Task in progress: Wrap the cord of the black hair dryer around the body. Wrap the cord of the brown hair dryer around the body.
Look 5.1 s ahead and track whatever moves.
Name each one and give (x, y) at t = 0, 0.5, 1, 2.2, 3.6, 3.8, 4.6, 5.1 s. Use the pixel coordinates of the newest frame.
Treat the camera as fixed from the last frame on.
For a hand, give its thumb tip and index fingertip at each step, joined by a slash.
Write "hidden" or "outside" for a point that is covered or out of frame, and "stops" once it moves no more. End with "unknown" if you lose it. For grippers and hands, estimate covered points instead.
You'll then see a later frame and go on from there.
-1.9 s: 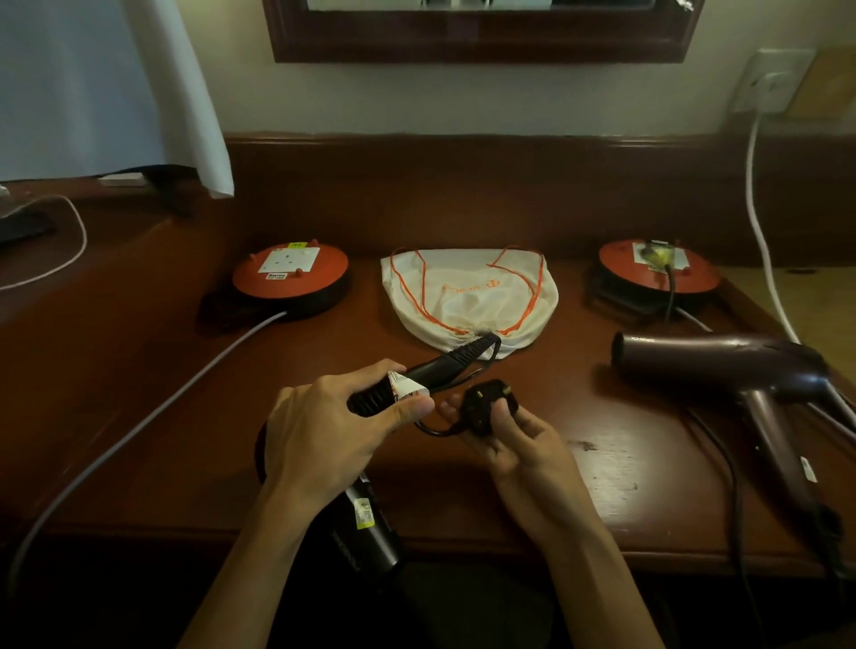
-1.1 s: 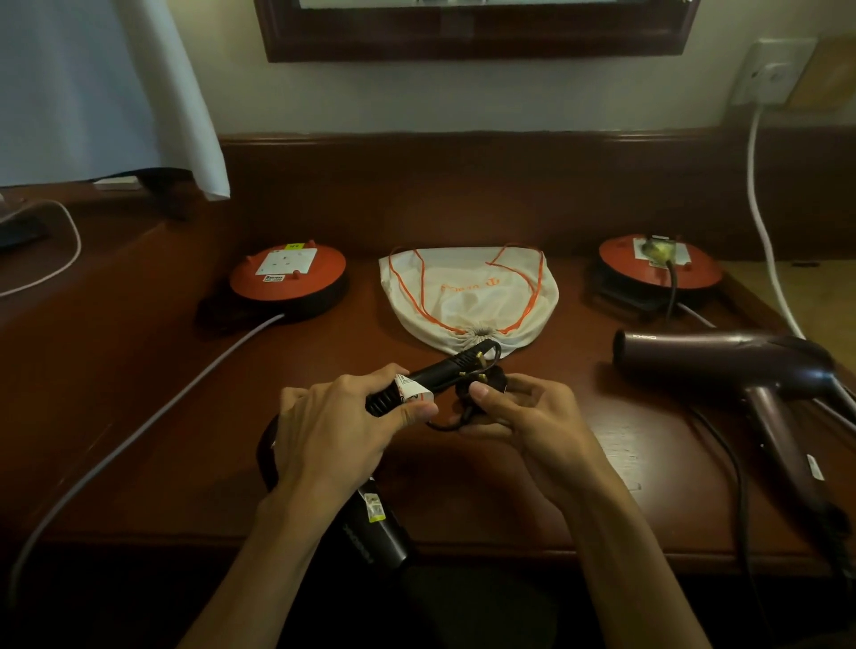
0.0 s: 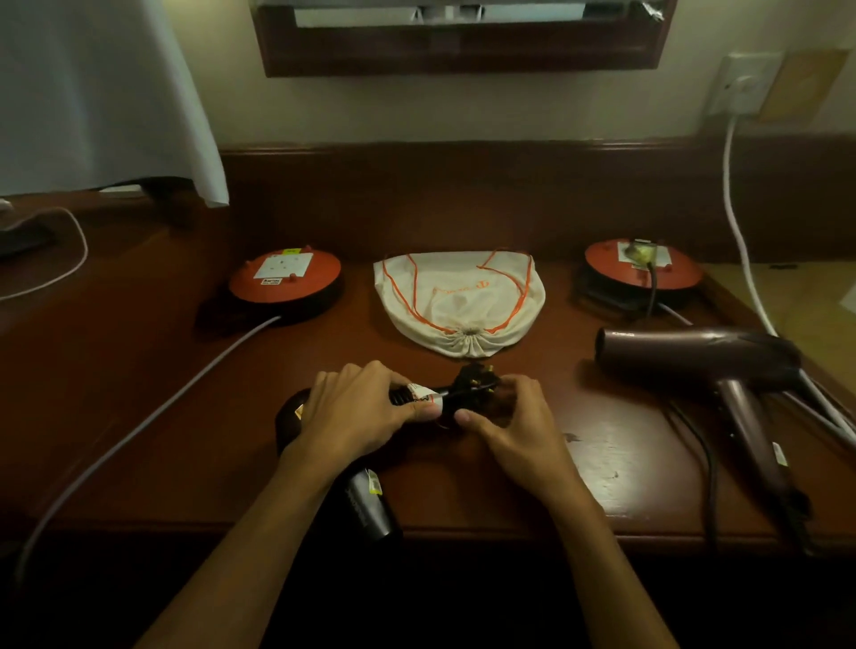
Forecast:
black hair dryer: (348, 428) (358, 378) (388, 353) (328, 338) (304, 339) stops
left hand: (448, 404)/(415, 383) (363, 387)/(330, 349) (352, 366)/(342, 319) (274, 336)/(275, 278) (575, 375)/(581, 364) (648, 277)/(652, 272) (647, 269)/(639, 235) (645, 272)/(609, 228)
right hand: (459, 415)/(491, 375) (437, 419)/(460, 393) (366, 403)/(395, 341) (321, 320)/(338, 292) (675, 335)/(662, 336) (714, 254)/(702, 257) (657, 230)/(659, 237) (629, 239)/(660, 228)

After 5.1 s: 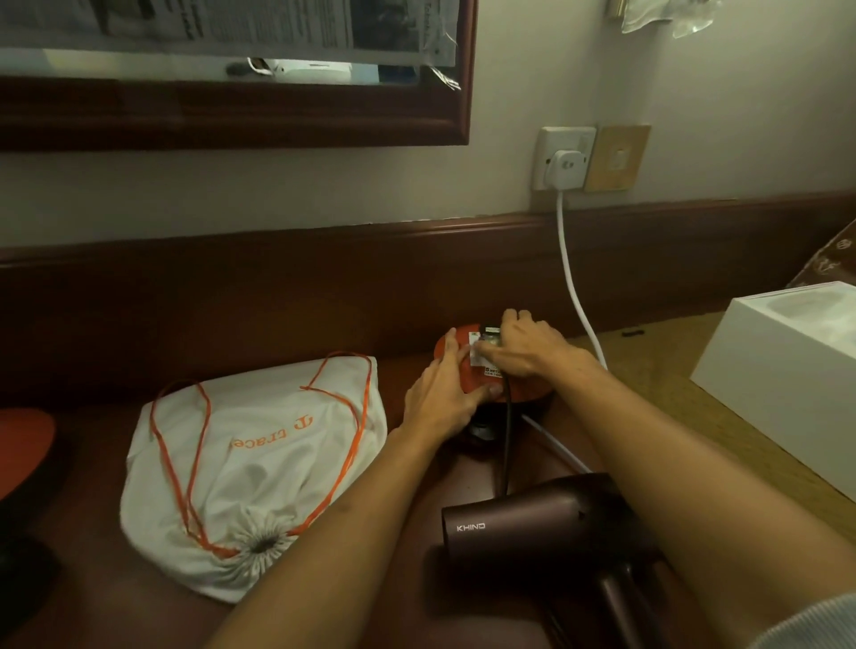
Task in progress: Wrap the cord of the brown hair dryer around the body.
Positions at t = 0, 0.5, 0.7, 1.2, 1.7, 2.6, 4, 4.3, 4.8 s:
brown hair dryer: (588, 535) (588, 535) (588, 535) (555, 510) (507, 521) outside (297, 637) (316, 629) outside
left hand: (500, 385)/(453, 327) (415, 401)/(409, 379) (415, 489)/(421, 473) (461, 587)/(449, 534) outside/(394, 607) outside outside/(270, 631) outside outside
right hand: (476, 341)/(509, 318) (477, 375)/(483, 342) (443, 438)/(421, 390) (550, 491)/(571, 453) outside/(620, 612) outside/(531, 532) outside outside outside

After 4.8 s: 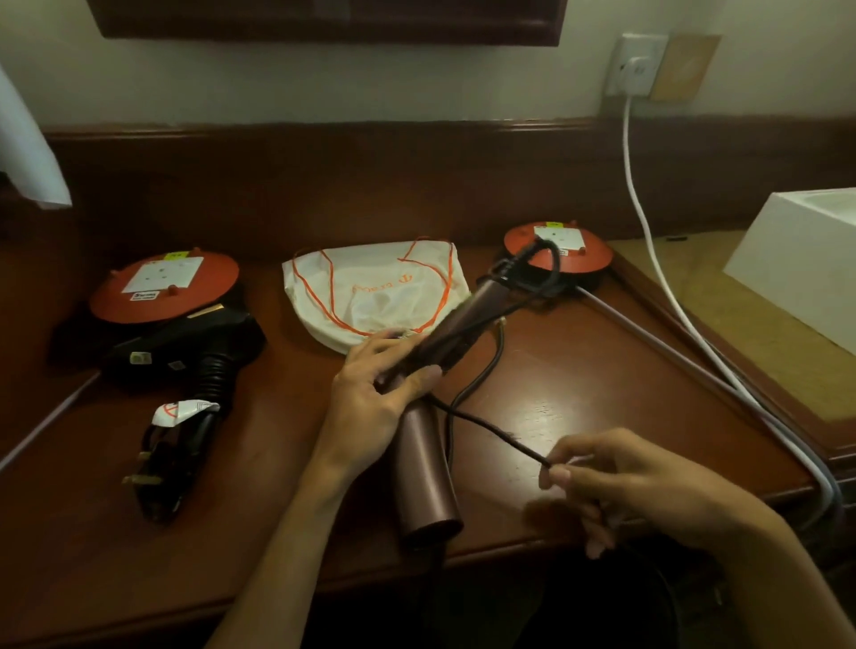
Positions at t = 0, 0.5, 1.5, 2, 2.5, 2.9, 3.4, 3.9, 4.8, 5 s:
brown hair dryer: (412, 388) (432, 425) (429, 401) (419, 422) (432, 434) (441, 445) (442, 438) (430, 421) (401, 422) (416, 437)
left hand: (437, 374)/(429, 334) (475, 432)/(476, 354) (474, 401)/(470, 359) (464, 425)/(468, 387) (490, 468)/(494, 392) (493, 463)/(486, 416) (492, 461)/(506, 354) (476, 431)/(474, 373) (444, 440)/(444, 379) (485, 457)/(463, 403)
right hand: (553, 474)/(543, 488) (511, 352)/(531, 372) (564, 409)/(564, 438) (501, 401)/(494, 408) (490, 399)/(522, 407) (515, 378)/(523, 395) (522, 424)/(504, 438) (495, 446)/(495, 460) (475, 438)/(479, 437) (492, 426)/(508, 429)

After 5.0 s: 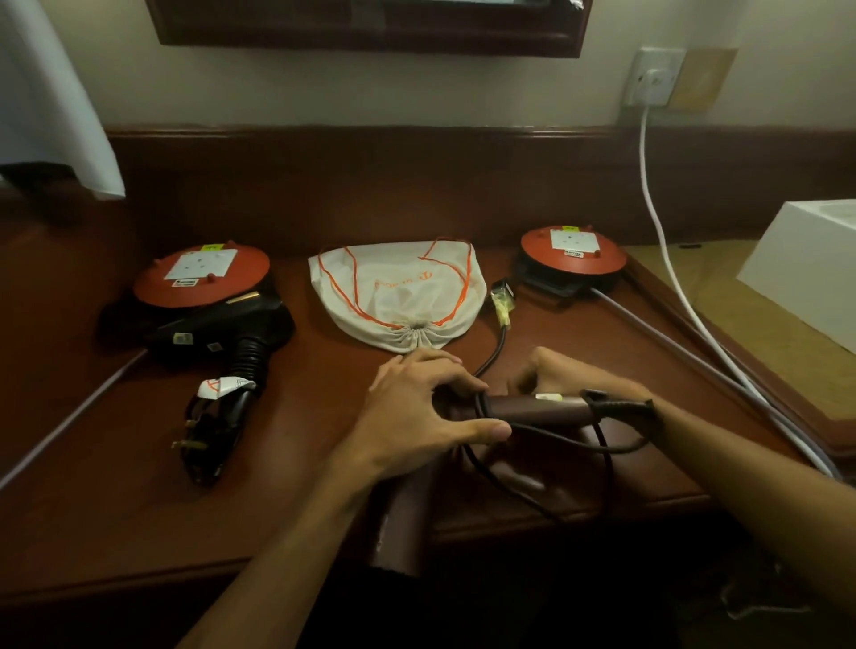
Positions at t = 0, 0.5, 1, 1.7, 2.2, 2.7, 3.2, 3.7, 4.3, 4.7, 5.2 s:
brown hair dryer: (439, 418) (437, 434) (419, 411) (407, 423) (409, 428) (414, 428) (402, 435) (364, 399) (383, 432) (380, 422) (381, 416)
left hand: (506, 433)/(485, 386) (511, 447)/(518, 376) (476, 400)/(476, 369) (474, 433)/(468, 383) (484, 450)/(469, 353) (491, 445)/(487, 373) (482, 441)/(487, 392) (421, 408)/(413, 353) (458, 453)/(450, 376) (458, 431)/(451, 356) (451, 417)/(462, 377)
right hand: (510, 413)/(524, 416) (548, 430)/(530, 436) (572, 371)/(559, 387) (525, 431)/(526, 431) (480, 392)/(475, 401) (496, 412)/(501, 436) (503, 452)/(492, 461) (469, 442)/(443, 430) (447, 394)/(484, 391) (455, 393)/(446, 410) (465, 415)/(454, 426)

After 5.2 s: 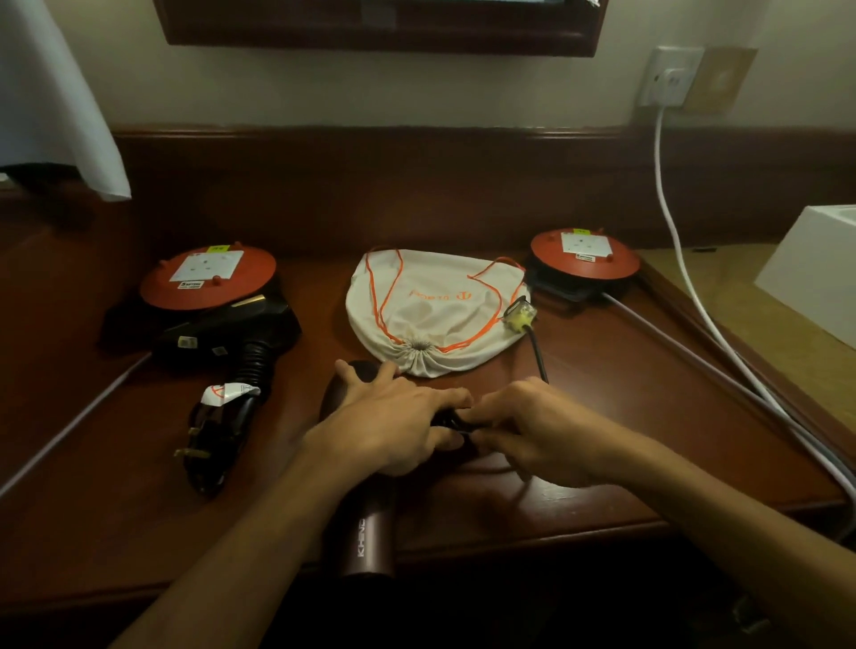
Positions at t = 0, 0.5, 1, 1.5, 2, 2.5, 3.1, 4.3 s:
brown hair dryer: (388, 426) (382, 423) (366, 402) (367, 399) (361, 401) (385, 431) (375, 415) (382, 423)
left hand: (460, 428)/(471, 385) (484, 436)/(466, 392) (453, 413)/(436, 355) (452, 378)/(434, 358) (430, 373)/(422, 356) (481, 463)/(455, 359) (467, 420)/(449, 353) (459, 417)/(460, 372)
right hand: (475, 427)/(464, 438) (508, 481)/(459, 440) (503, 455)/(468, 408) (507, 408)/(519, 415) (463, 438)/(459, 435) (463, 416)/(488, 406) (458, 388)/(474, 411) (502, 425)/(523, 449)

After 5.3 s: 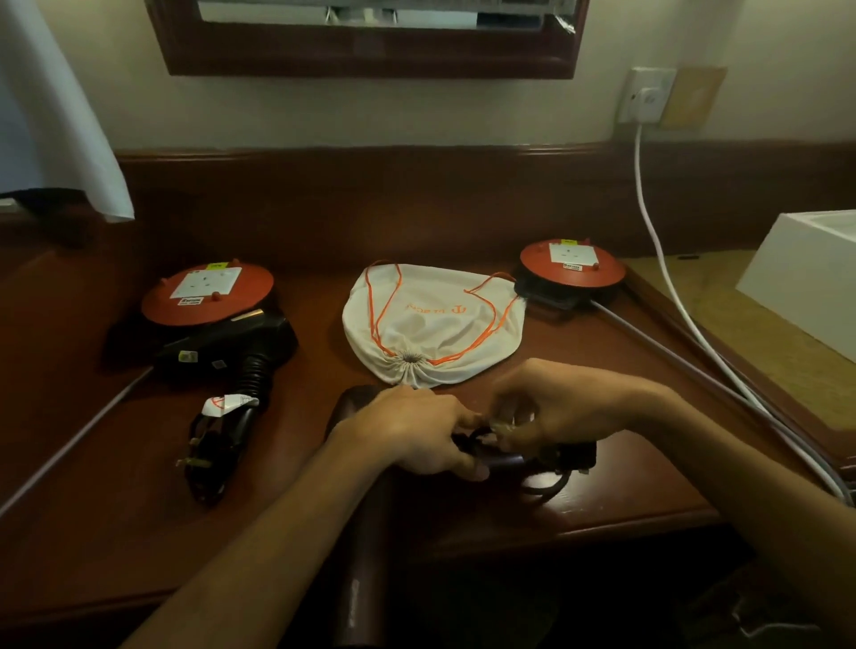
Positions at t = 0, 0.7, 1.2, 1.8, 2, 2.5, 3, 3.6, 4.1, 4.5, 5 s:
brown hair dryer: (395, 448) (376, 443) (374, 431) (364, 425) (364, 427) (366, 436) (366, 435) (363, 433) (368, 444) (371, 456) (373, 456)
left hand: (496, 465)/(492, 430) (474, 429)/(468, 422) (471, 423)/(458, 433) (462, 421)/(446, 427) (469, 426)/(447, 429) (465, 423)/(449, 427) (464, 422)/(447, 423) (471, 418)/(447, 425) (479, 430)/(442, 439) (485, 434)/(436, 436) (491, 443)/(485, 382)
right hand: (500, 443)/(488, 429) (510, 454)/(504, 391) (530, 424)/(509, 385) (502, 454)/(504, 397) (511, 452)/(510, 390) (502, 438)/(497, 382) (502, 422)/(492, 385) (506, 405)/(496, 396) (500, 390)/(496, 404) (501, 385)/(497, 404) (495, 389)/(491, 409)

